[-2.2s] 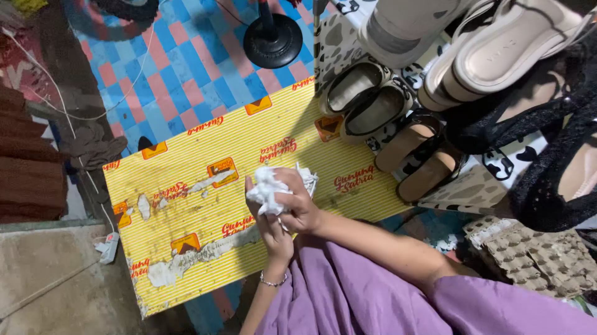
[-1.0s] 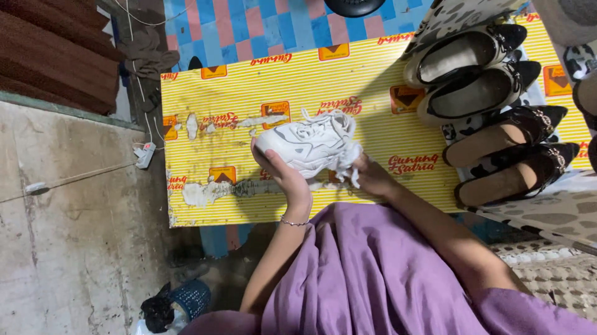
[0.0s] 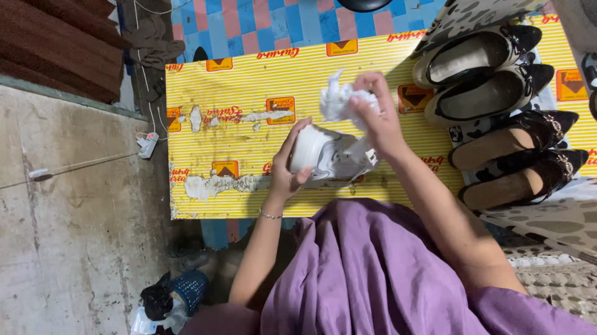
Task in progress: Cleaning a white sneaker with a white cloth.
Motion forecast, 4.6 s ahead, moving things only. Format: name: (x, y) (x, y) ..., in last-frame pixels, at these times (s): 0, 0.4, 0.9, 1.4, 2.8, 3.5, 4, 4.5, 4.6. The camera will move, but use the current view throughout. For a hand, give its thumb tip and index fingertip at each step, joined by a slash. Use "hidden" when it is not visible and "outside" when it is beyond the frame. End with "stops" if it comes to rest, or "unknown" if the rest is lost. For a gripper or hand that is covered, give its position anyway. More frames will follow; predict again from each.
white sneaker: (328, 156) (321, 153) (332, 149) (322, 151) (333, 156) (326, 154) (330, 151) (316, 137) (315, 140)
white cloth: (343, 100) (355, 135) (391, 131) (376, 144) (382, 137) (393, 134) (338, 134) (370, 145) (376, 130)
left hand: (310, 167)/(303, 122) (302, 161)/(290, 125) (317, 160)/(298, 123) (293, 159)/(283, 126) (318, 172)/(303, 127) (307, 161)/(290, 125) (324, 160)/(300, 135) (281, 147)/(261, 143) (274, 148)/(258, 139)
right hand: (355, 96)/(357, 90) (354, 119)/(352, 117) (409, 114)/(401, 116) (363, 135)/(367, 132) (373, 110)/(368, 120) (368, 100)/(371, 99) (333, 148)/(330, 134) (362, 132)/(363, 122) (373, 118)/(371, 112)

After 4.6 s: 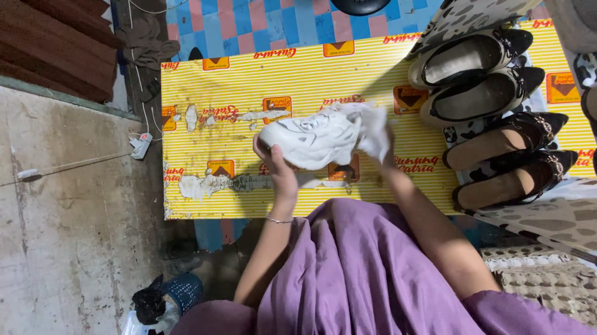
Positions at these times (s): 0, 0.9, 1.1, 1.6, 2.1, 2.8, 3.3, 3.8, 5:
white sneaker: (311, 138) (311, 151) (314, 138) (328, 143) (328, 143) (324, 145) (321, 154) (318, 157) (326, 149)
white cloth: (371, 128) (392, 132) (395, 147) (377, 141) (340, 144) (322, 132) (319, 121) (304, 126) (322, 100)
left hand: (270, 145)/(253, 136) (270, 144)/(271, 114) (271, 113)/(278, 96) (342, 135)/(339, 101) (328, 165)/(330, 146) (342, 174)/(310, 148) (326, 177)/(297, 147) (317, 177)/(307, 152) (317, 173)/(309, 160)
right hand: (369, 117)/(366, 111) (379, 133)/(378, 130) (386, 160)/(387, 162) (372, 172)/(372, 160) (338, 160)/(334, 127) (320, 151)/(317, 130) (317, 122)/(320, 117) (299, 142)/(296, 127) (321, 103)/(319, 95)

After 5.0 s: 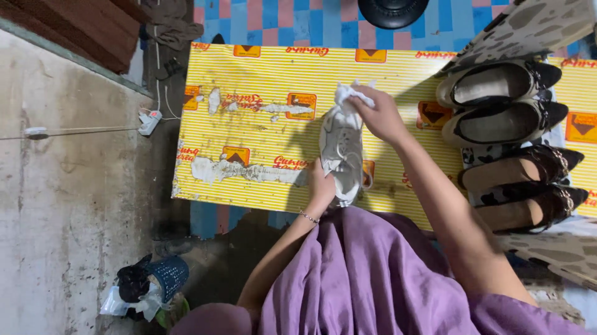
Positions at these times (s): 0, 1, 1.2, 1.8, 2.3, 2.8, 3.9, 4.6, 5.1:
white sneaker: (341, 151) (341, 145) (342, 148) (340, 145) (348, 147) (358, 165) (358, 170) (344, 158) (336, 138)
white cloth: (351, 100) (335, 130) (348, 124) (374, 95) (370, 111) (370, 131) (373, 134) (365, 132) (415, 105)
left hand: (328, 173)/(322, 160) (349, 175)/(326, 147) (348, 176)/(332, 148) (339, 172)/(332, 144) (363, 165)/(322, 127) (350, 186)/(340, 154) (352, 197)/(351, 160) (332, 175)/(313, 137) (317, 145)/(290, 124)
right hand: (350, 103)/(348, 96) (341, 151)/(334, 142) (344, 151)/(331, 138) (378, 87)/(375, 86) (348, 140)/(359, 116) (364, 144)/(357, 138) (376, 134)/(372, 137) (362, 134)/(362, 129) (418, 97)/(416, 88)

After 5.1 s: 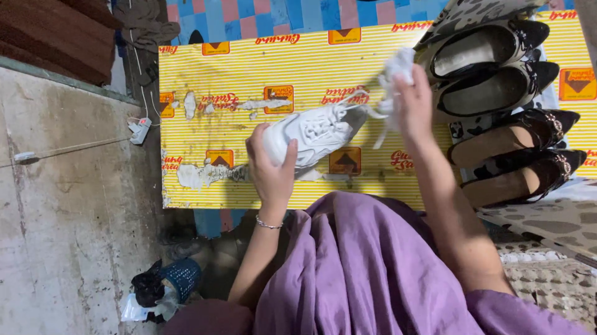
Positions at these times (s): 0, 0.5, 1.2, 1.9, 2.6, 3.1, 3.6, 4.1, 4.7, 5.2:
white sneaker: (312, 133) (320, 136) (337, 132) (321, 134) (313, 137) (330, 137) (337, 149) (332, 142) (299, 144) (339, 139)
white cloth: (396, 86) (368, 112) (394, 139) (336, 125) (376, 112) (379, 113) (381, 124) (401, 138) (428, 156) (399, 130)
left hand: (296, 142)/(264, 124) (319, 149)/(281, 129) (354, 161)/(309, 125) (331, 157)/(282, 139) (311, 162)/(267, 145) (324, 167)/(282, 142) (332, 181)/(298, 147) (313, 171)/(283, 135) (270, 130)/(253, 101) (343, 146)/(335, 110)
right hand: (397, 77)/(395, 66) (361, 107)/(360, 98) (386, 145)/(384, 129) (328, 151)/(327, 134) (378, 115)/(374, 104) (380, 110)/(380, 103) (370, 106)/(372, 104) (421, 108)/(395, 108) (423, 153)/(417, 146) (386, 142)/(393, 134)

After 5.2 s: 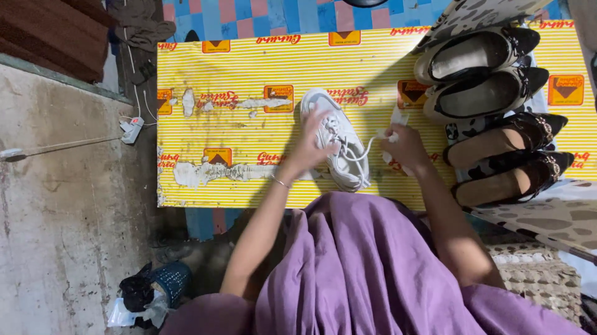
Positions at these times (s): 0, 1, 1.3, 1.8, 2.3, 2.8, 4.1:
white sneaker: (336, 140) (325, 141) (330, 137) (323, 141) stops
white cloth: (394, 132) (316, 131) (350, 101) (411, 160) (382, 144) (372, 130) (359, 100)
left hand: (339, 146)/(332, 111) (342, 161)/(342, 159) (354, 184)/(352, 171) (333, 185)/(327, 179) (283, 131)/(265, 126) (306, 146)/(305, 140) (324, 154)/(312, 135)
right hand: (380, 144)/(387, 136) (325, 139)/(310, 126) (345, 114)/(343, 112) (401, 160)/(405, 163) (378, 132)/(363, 127) (374, 116)/(366, 107) (362, 105)/(361, 88)

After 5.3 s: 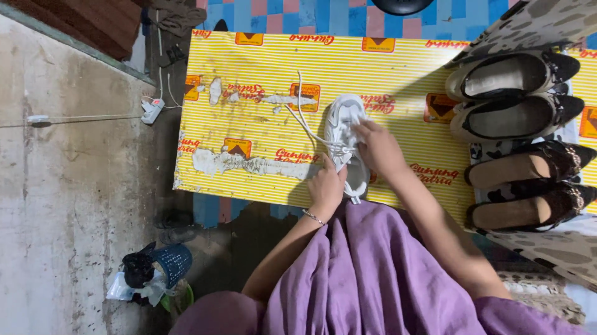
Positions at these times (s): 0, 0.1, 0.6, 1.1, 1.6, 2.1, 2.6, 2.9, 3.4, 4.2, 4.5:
white sneaker: (345, 145) (346, 145) (354, 151) (356, 151) (371, 117) (375, 145) (369, 131) (382, 130) (383, 135) (370, 122) (370, 122)
white cloth: (354, 126) (361, 141) (355, 99) (355, 134) (427, 68) (389, 126) (375, 130) (408, 129) (400, 123) (351, 140) (353, 147)
left hand: (344, 167)/(321, 153) (345, 166)/(323, 154) (349, 169)/(333, 154) (340, 161)/(335, 163) (344, 151)/(338, 130) (371, 143)/(354, 107) (361, 112)/(359, 94) (370, 91)/(374, 74) (382, 103)/(385, 83) (357, 80)/(357, 64) (353, 84)/(353, 68)
right hand: (360, 145)/(351, 126) (368, 158)/(361, 140) (361, 108)/(351, 95) (361, 145)/(346, 125) (385, 86)/(416, 46) (371, 148)/(375, 102) (369, 132)/(374, 115) (401, 130)/(397, 121) (394, 131)/(398, 105) (357, 156)/(354, 144) (354, 176)/(348, 159)

